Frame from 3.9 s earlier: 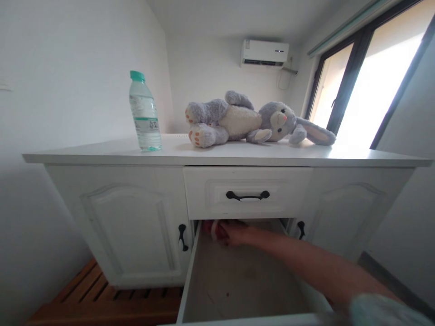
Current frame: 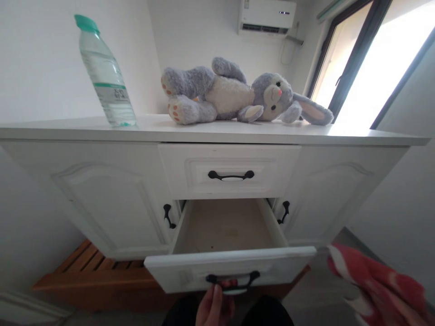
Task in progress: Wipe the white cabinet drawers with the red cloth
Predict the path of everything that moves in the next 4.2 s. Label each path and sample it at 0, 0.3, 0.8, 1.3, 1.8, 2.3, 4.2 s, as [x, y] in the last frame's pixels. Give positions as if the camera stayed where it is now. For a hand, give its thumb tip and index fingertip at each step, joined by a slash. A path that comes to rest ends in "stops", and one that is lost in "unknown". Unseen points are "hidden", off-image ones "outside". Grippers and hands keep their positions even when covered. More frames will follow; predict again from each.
red cloth: hidden hidden [178, 209] [244, 202] [260, 230] [188, 222] [217, 215]
white drawer with black handle: [231, 264] [228, 223] [226, 214] stops
left hand: [222, 275]/[225, 274] [219, 230]/[224, 231] [173, 228]/[170, 220] [244, 220]/[238, 207] [258, 242]/[255, 231] [181, 235]/[182, 224] [203, 246]/[209, 234]

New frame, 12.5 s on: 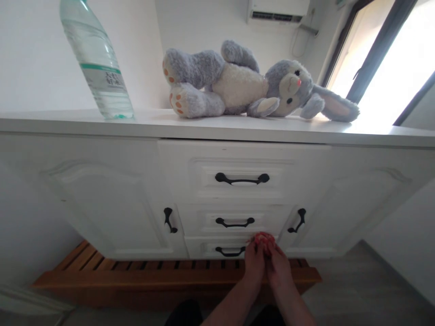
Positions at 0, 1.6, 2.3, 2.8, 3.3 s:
red cloth: [264, 241] [228, 248] [211, 258] [247, 253] [232, 255]
left hand: [261, 241]/[267, 240] [230, 249]/[230, 251] [210, 257]/[212, 259] [229, 266]/[230, 257] [224, 263]/[230, 261]
right hand: [265, 241]/[265, 238] [233, 250]/[231, 249] [212, 258]/[212, 255] [238, 260]/[240, 251] unknown

